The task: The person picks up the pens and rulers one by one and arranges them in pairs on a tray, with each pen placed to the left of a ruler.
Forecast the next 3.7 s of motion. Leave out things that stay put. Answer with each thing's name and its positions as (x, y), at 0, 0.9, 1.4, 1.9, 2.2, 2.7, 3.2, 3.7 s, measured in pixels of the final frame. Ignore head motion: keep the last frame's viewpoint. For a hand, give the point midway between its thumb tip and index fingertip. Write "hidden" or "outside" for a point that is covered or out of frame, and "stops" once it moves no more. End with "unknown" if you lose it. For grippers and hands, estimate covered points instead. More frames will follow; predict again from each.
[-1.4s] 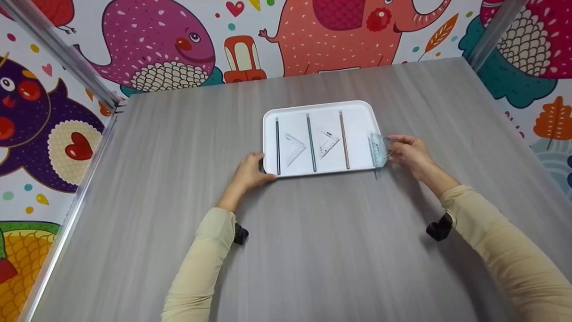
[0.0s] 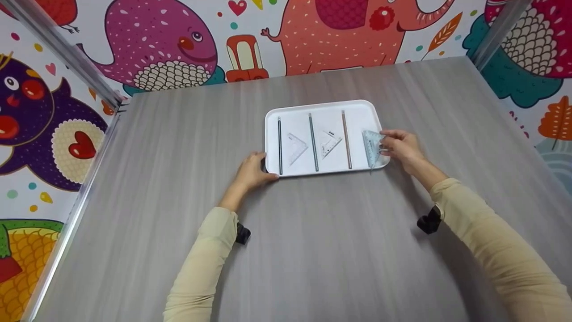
translucent blue triangular ruler: (373, 147) (368, 143) (365, 141) (363, 140) stops
right hand: (381, 142) (376, 137) (374, 136) (370, 135) stops

